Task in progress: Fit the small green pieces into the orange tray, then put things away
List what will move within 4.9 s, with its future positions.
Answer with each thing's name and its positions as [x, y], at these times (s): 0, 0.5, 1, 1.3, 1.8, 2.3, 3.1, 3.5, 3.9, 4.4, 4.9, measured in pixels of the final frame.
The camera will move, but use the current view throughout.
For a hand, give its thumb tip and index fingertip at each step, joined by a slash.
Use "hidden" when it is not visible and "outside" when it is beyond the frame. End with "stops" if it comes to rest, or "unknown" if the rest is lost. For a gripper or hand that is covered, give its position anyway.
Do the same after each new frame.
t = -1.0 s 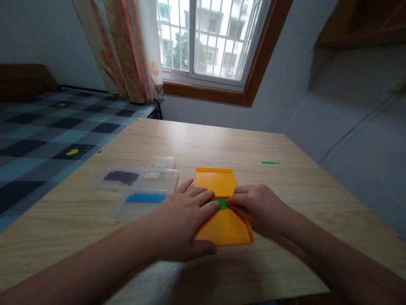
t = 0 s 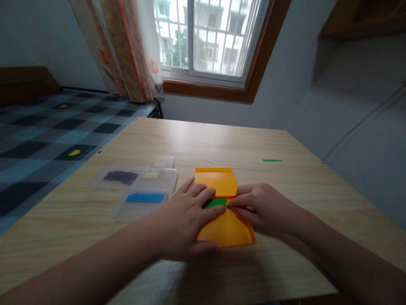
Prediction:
right hand: [236, 208]/[229, 215] [235, 207]/[229, 214] [235, 208]/[231, 216] [234, 208]/[231, 214] [237, 207]/[234, 214] [235, 209]/[231, 217] [234, 208]/[232, 218] [235, 209]/[232, 218] [234, 209]/[234, 219] [235, 207]/[232, 216] [269, 153]/[263, 154]

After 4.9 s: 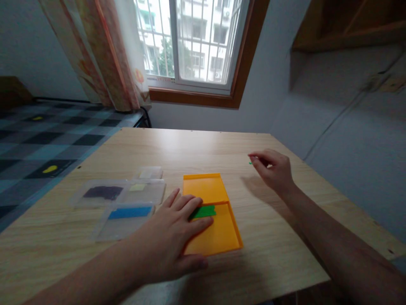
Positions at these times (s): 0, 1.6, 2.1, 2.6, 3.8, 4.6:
small green piece: hidden hidden hidden [254, 166] [220, 209] [217, 215]
right hand: [252, 158]/[248, 159] [254, 162]/[252, 161] [254, 164]/[252, 163] [255, 168]/[254, 168] [229, 209]/[220, 211] [231, 213]/[218, 217]

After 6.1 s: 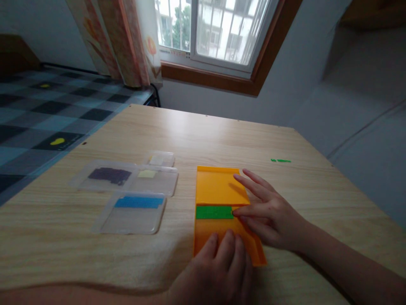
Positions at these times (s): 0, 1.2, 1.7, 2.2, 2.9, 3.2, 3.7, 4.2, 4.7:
left hand: [243, 272]/[246, 252] [247, 275]/[247, 247] [246, 278]/[245, 249] [245, 279]/[245, 249] [241, 279]/[246, 247] [242, 281]/[246, 247] [242, 278]/[245, 247] [226, 265]/[234, 245] [222, 257]/[228, 242]
right hand: [247, 216]/[234, 217] [245, 213]/[234, 216] [245, 213]/[234, 214] [243, 216]/[233, 219] [244, 216]/[233, 218] [244, 216]/[233, 218] [245, 214]/[234, 216] [288, 155]/[282, 147] [271, 162]/[266, 159]

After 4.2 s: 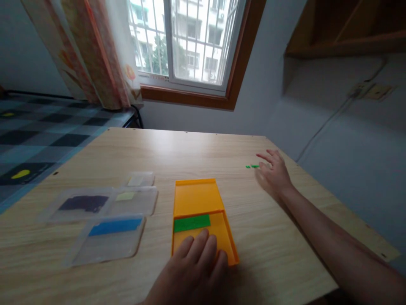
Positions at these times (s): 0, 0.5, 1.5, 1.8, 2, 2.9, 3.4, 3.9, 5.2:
small green piece: hidden [245, 168] [215, 227] [214, 220] [213, 223] [210, 219] stops
left hand: [213, 279]/[220, 257] [209, 272]/[215, 255] [219, 280]/[219, 258] [223, 289]/[222, 259] [224, 290]/[222, 260] [227, 285]/[224, 260] [228, 287]/[224, 260] [226, 289]/[223, 260] [228, 298]/[220, 258]
right hand: [260, 162]/[255, 156] [248, 170]/[244, 167] [221, 224]/[216, 229] [222, 220]/[214, 222] [228, 224]/[215, 227] [224, 220]/[213, 222] [224, 220]/[212, 223] [228, 210]/[219, 213] [240, 180]/[238, 182]

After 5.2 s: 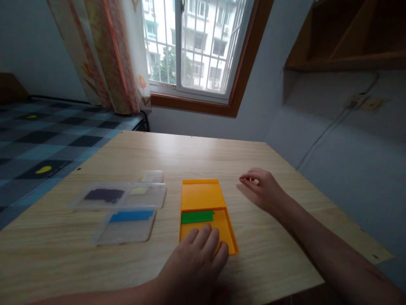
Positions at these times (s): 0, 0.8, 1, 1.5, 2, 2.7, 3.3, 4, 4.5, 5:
small green piece: [240, 180] [224, 225] [223, 226] [221, 221] [220, 224] [218, 214] stops
left hand: [228, 286]/[221, 251] [226, 291]/[221, 262] [228, 291]/[223, 263] [228, 289]/[223, 259] [228, 290]/[223, 256] [231, 285]/[222, 258] [230, 284]/[223, 257] [230, 282]/[222, 258] [221, 270]/[220, 253] [218, 267]/[219, 249]
right hand: [241, 181]/[239, 183] [234, 218]/[224, 225] [235, 227]/[231, 234] [228, 224]/[236, 232] [226, 224]/[225, 229] [225, 217]/[228, 225] [223, 217]/[229, 226] [221, 216]/[227, 227] [264, 163]/[258, 158] [257, 172]/[252, 167]

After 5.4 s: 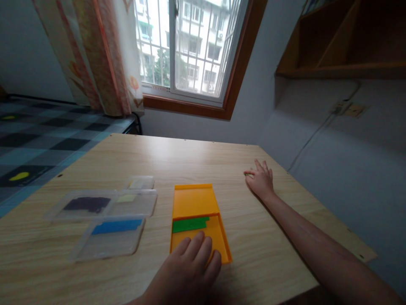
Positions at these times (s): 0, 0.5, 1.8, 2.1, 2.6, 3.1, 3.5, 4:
small green piece: [245, 174] [244, 176] [214, 235] [212, 233] [209, 226] stops
left hand: [210, 276]/[212, 258] [213, 281]/[213, 259] [225, 294]/[219, 258] [224, 296]/[220, 257] [225, 295]/[220, 258] [227, 295]/[219, 259] [226, 295]/[221, 257] [224, 296]/[219, 262]
right hand: [248, 177]/[244, 174] [244, 176]/[243, 176] [221, 235]/[225, 244] [220, 232]/[219, 240] [218, 227]/[213, 234] stops

